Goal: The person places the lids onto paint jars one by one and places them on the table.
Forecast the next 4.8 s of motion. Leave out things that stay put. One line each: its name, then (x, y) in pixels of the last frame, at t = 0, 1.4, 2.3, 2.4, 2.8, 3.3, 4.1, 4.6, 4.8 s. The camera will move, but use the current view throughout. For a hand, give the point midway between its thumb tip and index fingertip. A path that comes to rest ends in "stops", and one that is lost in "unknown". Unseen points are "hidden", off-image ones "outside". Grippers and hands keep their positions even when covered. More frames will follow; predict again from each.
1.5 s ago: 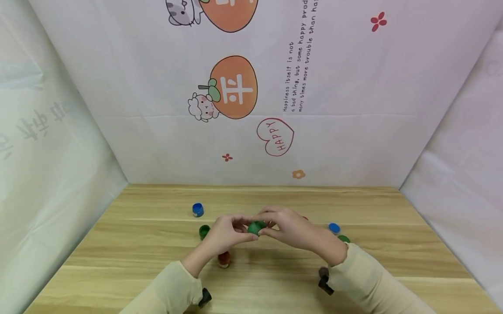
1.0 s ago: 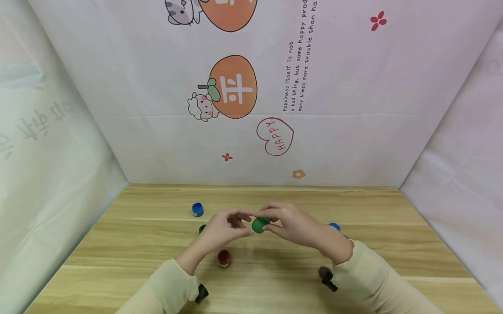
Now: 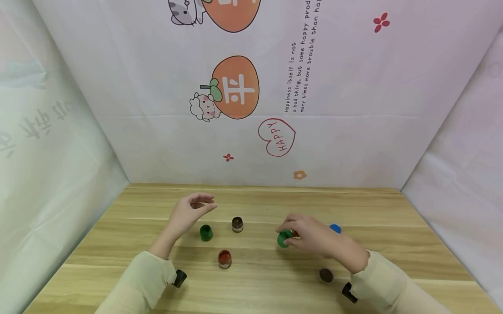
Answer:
light green paint jar with lid: (284, 238) (293, 250) stops
blue paint jar: hidden (199, 209) (196, 207) (196, 206) (196, 205) (197, 204) (206, 207) (215, 209) (218, 209)
left hand: (220, 201) (207, 207) (203, 208) (203, 208) (203, 205) (203, 203) (212, 207) (220, 210) (224, 210)
right hand: (285, 238) (293, 250) (293, 249) (293, 247) (298, 240) (313, 229) (333, 226) (335, 230) (335, 231)

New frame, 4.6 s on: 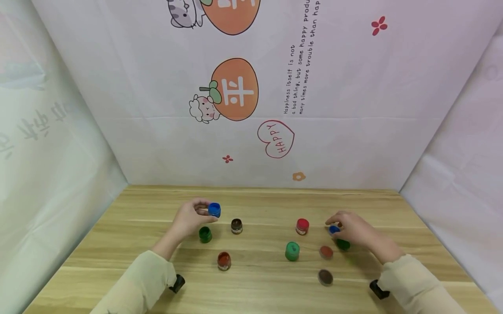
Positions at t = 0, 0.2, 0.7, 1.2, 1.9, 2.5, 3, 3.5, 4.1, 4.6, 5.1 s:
blue paint jar: (214, 210) (218, 210) (225, 212) (235, 215) (247, 221) (254, 224) (259, 229) (260, 232) stops
blue jar lid: (334, 229) (334, 230) (333, 227) (328, 221) (307, 220) (283, 220) (270, 223) (264, 226) stops
left hand: (220, 211) (223, 212) (230, 213) (240, 217) (252, 223) (258, 226) (264, 229) stops
right hand: (334, 231) (334, 232) (334, 230) (329, 223) (307, 223) (283, 223) (271, 227) (264, 229) (263, 228) (262, 225) (267, 231)

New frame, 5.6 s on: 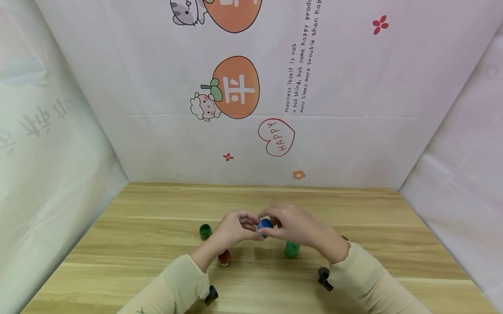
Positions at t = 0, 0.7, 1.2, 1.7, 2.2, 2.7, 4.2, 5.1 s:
right hand: (264, 226) (265, 226) (267, 225) (271, 232) (267, 225) (274, 232) (267, 227) (268, 228)

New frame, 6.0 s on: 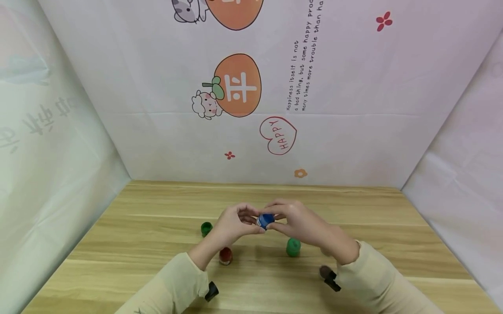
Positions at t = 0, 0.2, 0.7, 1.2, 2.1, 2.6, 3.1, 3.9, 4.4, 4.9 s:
blue paint jar: (263, 223) (265, 222) (280, 219) (300, 217) (325, 219) (326, 225) stops
blue jar lid: (268, 219) (270, 217) (284, 214) (302, 213) (328, 214) (328, 221) stops
dark green paint jar: (206, 229) (206, 229) (206, 229) (206, 229) (206, 229) (206, 230) (206, 229) (207, 228) (210, 225) (215, 222)
left hand: (268, 223) (268, 221) (256, 214) (233, 204) (211, 220) (215, 229) (216, 232) (213, 232) (217, 229) (222, 225)
right hand: (267, 221) (269, 220) (283, 218) (300, 216) (328, 217) (329, 223) (327, 224) (331, 224) (339, 229) (344, 240)

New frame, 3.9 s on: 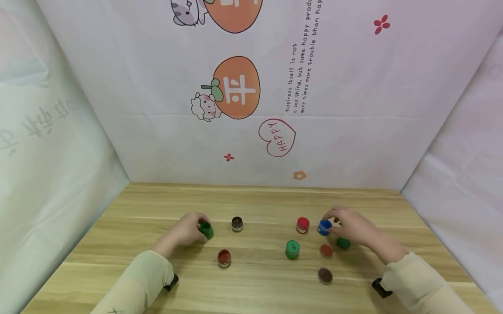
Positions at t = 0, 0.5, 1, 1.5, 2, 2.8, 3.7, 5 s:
dark green paint jar: (206, 230) (209, 227) (214, 224) (217, 224) (222, 224) (236, 226) (250, 228) (259, 234)
dark green jar lid: (343, 243) (343, 243) (343, 242) (343, 242) (340, 235) (322, 226) (288, 221) (264, 229)
left hand: (212, 234) (216, 231) (221, 227) (225, 225) (230, 227) (243, 229) (257, 232) (265, 237)
right hand: (331, 226) (338, 230) (343, 242) (346, 246) (343, 237) (325, 230) (290, 225) (266, 233)

